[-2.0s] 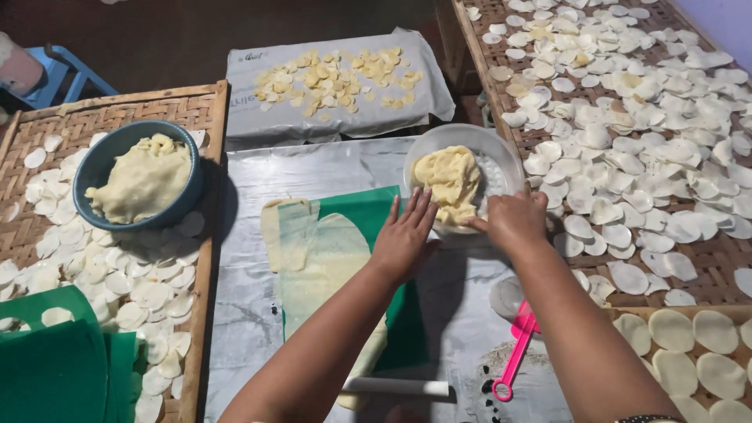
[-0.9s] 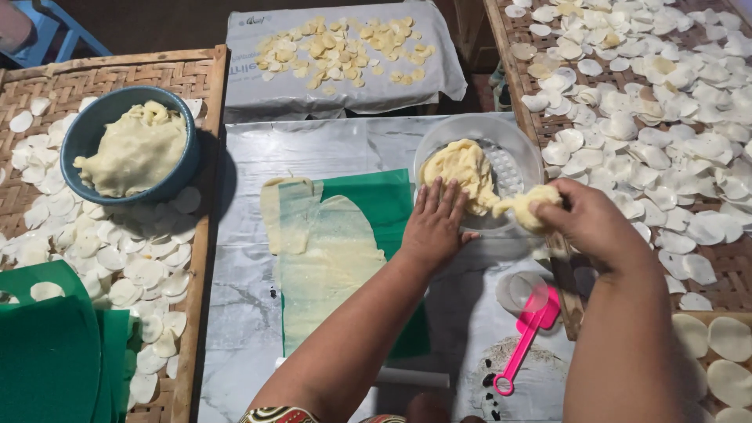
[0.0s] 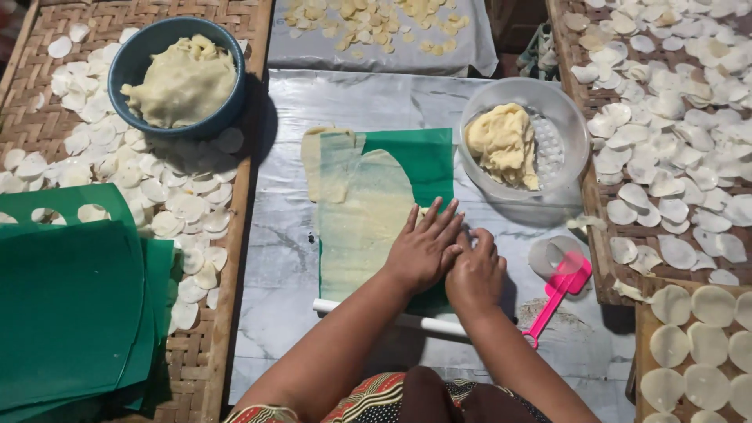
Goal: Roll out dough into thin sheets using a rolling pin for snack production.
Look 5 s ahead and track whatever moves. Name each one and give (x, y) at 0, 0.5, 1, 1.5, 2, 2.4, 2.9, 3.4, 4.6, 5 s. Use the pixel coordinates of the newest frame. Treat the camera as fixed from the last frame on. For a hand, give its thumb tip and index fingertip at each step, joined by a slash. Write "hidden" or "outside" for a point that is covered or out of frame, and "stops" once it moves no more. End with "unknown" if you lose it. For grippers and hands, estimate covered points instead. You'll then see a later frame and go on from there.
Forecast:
white rolling pin: (402, 320) (411, 317) (429, 235) (429, 251) (429, 265) (427, 287) (442, 238) (441, 239) (436, 251) (434, 256)
small piece of yellow dough: (477, 227) (434, 244) stops
left hand: (463, 250)/(463, 215) (438, 214)/(438, 180) (418, 194)/(402, 166) (406, 194)/(379, 163) (407, 209)/(381, 175) (399, 259)/(385, 226) (410, 218)/(401, 182) (411, 203)/(396, 168) (398, 211)/(388, 176) (402, 214)/(395, 179)
right hand: (455, 249)/(459, 234) (436, 331)/(432, 314) (478, 251)/(463, 225) (464, 232)/(483, 208) (465, 240)/(487, 215) (452, 295)/(472, 260) (479, 254)/(481, 240) (476, 221)/(484, 219) (474, 263)/(478, 248) (467, 271)/(464, 257)

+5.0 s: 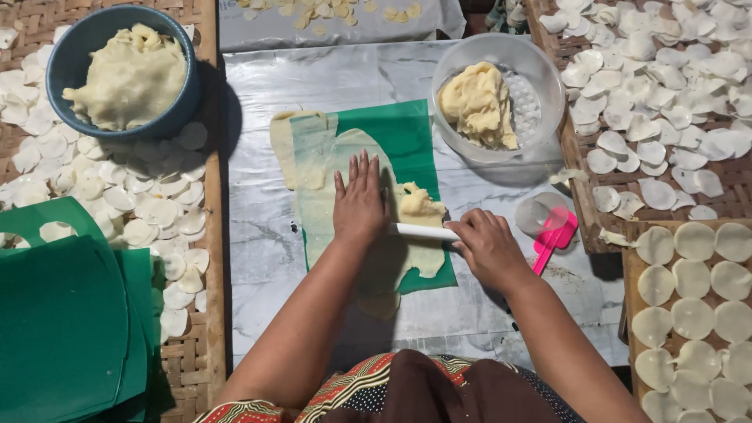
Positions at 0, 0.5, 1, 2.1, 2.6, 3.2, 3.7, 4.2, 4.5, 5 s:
white rolling pin: (423, 231) (422, 233) (423, 239) (425, 251) (427, 266) (428, 278) (429, 300) (437, 239) (435, 238) (440, 264)
left hand: (386, 193)/(375, 158) (393, 213)/(384, 177) (393, 196)/(374, 167) (390, 207)/(370, 175) (390, 224)/(365, 188) (390, 252)/(375, 217) (390, 292)/(377, 259) (403, 209)/(388, 172) (404, 206)/(388, 175) (409, 259)/(393, 224)
right hand: (457, 243)/(453, 229) (450, 248)/(469, 212) (449, 224)/(466, 236) (464, 224)/(472, 197) (463, 237)/(478, 212) (464, 265)/(471, 231) (464, 311)/(465, 287) (472, 247)/(471, 235) (462, 217)/(477, 186) (466, 273)/(480, 235)

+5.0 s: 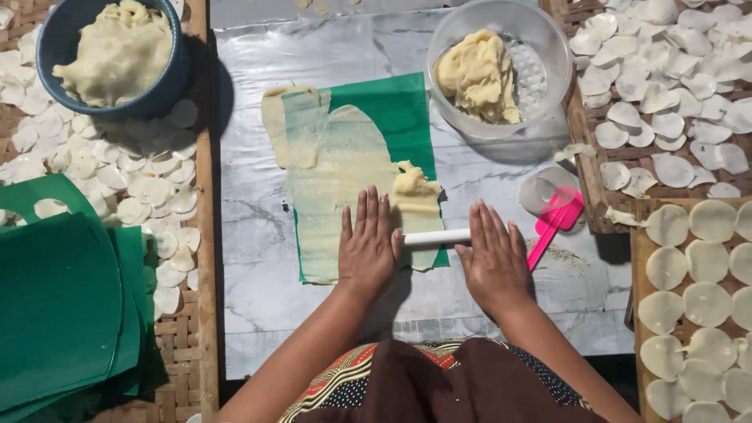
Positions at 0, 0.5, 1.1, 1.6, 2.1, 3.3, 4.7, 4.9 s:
white rolling pin: (431, 237) (425, 215) (401, 171) (404, 171) (410, 189) (413, 200) (408, 227) (408, 242)
left hand: (400, 232)/(384, 197) (380, 218)/(378, 185) (376, 145)/(359, 119) (376, 147)/(361, 122) (383, 166)/(371, 139) (377, 157)/(360, 130) (368, 184)/(346, 155) (368, 214)/(353, 181)
right hand: (458, 247)/(473, 208) (471, 220)/(457, 204) (413, 163)/(426, 128) (415, 168)/(430, 137) (446, 190)/(440, 180) (452, 174)/(465, 150) (447, 190)/(470, 168) (442, 224)/(462, 194)

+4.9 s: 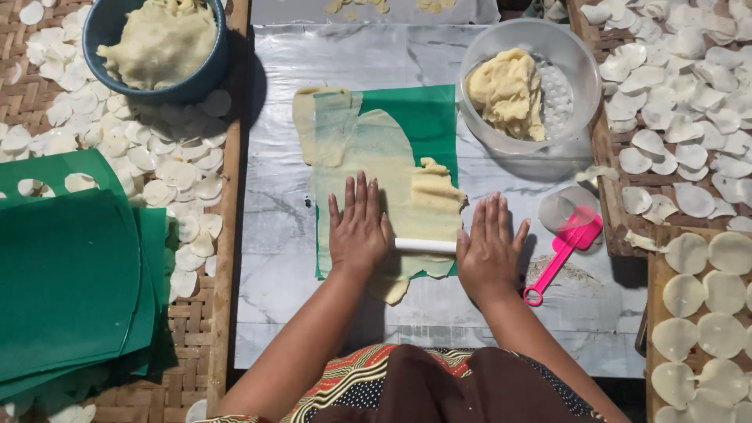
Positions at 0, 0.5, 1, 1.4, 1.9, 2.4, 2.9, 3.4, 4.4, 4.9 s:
white rolling pin: (424, 246) (426, 251) (428, 281) (425, 204) (416, 186) (417, 171) (419, 168) (425, 174) (436, 184) (428, 183)
left hand: (387, 215)/(374, 182) (386, 202)/(362, 172) (387, 273)/(380, 240) (396, 215)/(388, 188) (396, 176)/(381, 149) (394, 141)/(374, 114) (395, 136)/(376, 109) (390, 179)/(383, 168) (401, 150)/(380, 122) (399, 154)/(380, 126)
right hand: (459, 231)/(481, 203) (465, 216)/(489, 190) (472, 292)/(469, 267) (467, 214)/(467, 196) (435, 190)/(456, 156) (430, 174)/(455, 139) (433, 167)/(453, 138) (480, 187)/(466, 167) (503, 173)/(522, 135) (508, 136)/(521, 110)

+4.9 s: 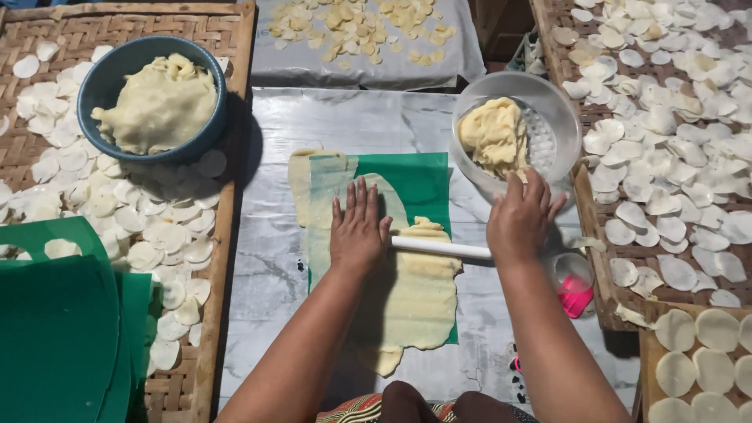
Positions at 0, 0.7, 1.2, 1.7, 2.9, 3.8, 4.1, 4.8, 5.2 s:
white rolling pin: (421, 244) (425, 247) (422, 233) (425, 229) (432, 244) (426, 221) (429, 218) (433, 206) (435, 270)
left hand: (392, 216)/(374, 188) (397, 239)/(389, 210) (397, 211)/(384, 185) (389, 235)/(392, 208) (400, 237)/(387, 207) (397, 195)/(384, 165) (405, 189)/(389, 156) (411, 190)/(401, 160) (422, 239)/(422, 209)
right hand: (497, 199)/(509, 177) (466, 253)/(458, 245) (437, 232)/(464, 206) (457, 239)/(456, 223) (441, 257)/(464, 230) (432, 227)/(460, 196) (449, 227)/(463, 199) (470, 226)/(466, 213) (472, 309)/(466, 278)

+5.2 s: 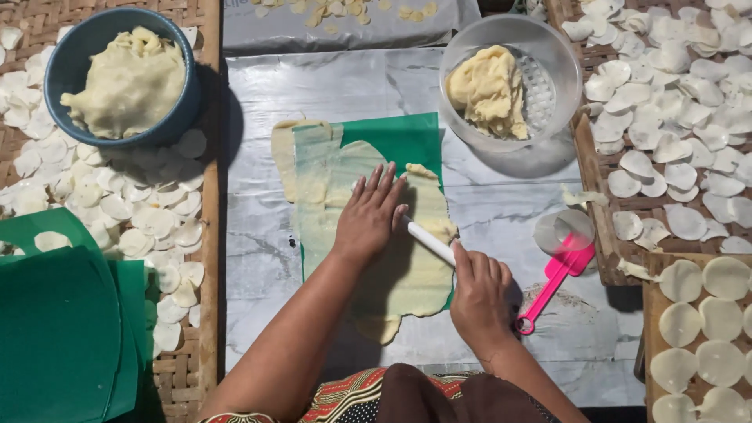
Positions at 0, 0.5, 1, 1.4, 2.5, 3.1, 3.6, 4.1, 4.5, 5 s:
white rolling pin: (423, 237) (446, 226) (449, 221) (452, 217) (425, 246) (421, 272) (426, 266) (426, 281) (431, 298) (432, 297)
left hand: (408, 207)/(406, 176) (456, 168)/(450, 131) (464, 162)/(451, 123) (414, 148)/(400, 115) (389, 232)/(372, 197) (376, 256)/(365, 215) (380, 227)/(361, 191) (383, 229)/(355, 196) (385, 283)/(373, 243) (395, 256)/(375, 220)
right hand: (462, 274)/(455, 243) (476, 236)/(499, 209) (457, 234)/(494, 211) (478, 241)/(481, 230) (463, 241)/(488, 211) (461, 259)/(481, 224) (469, 230)/(484, 196) (466, 228)/(489, 196) (473, 283)/(485, 245) (466, 245)/(480, 214)

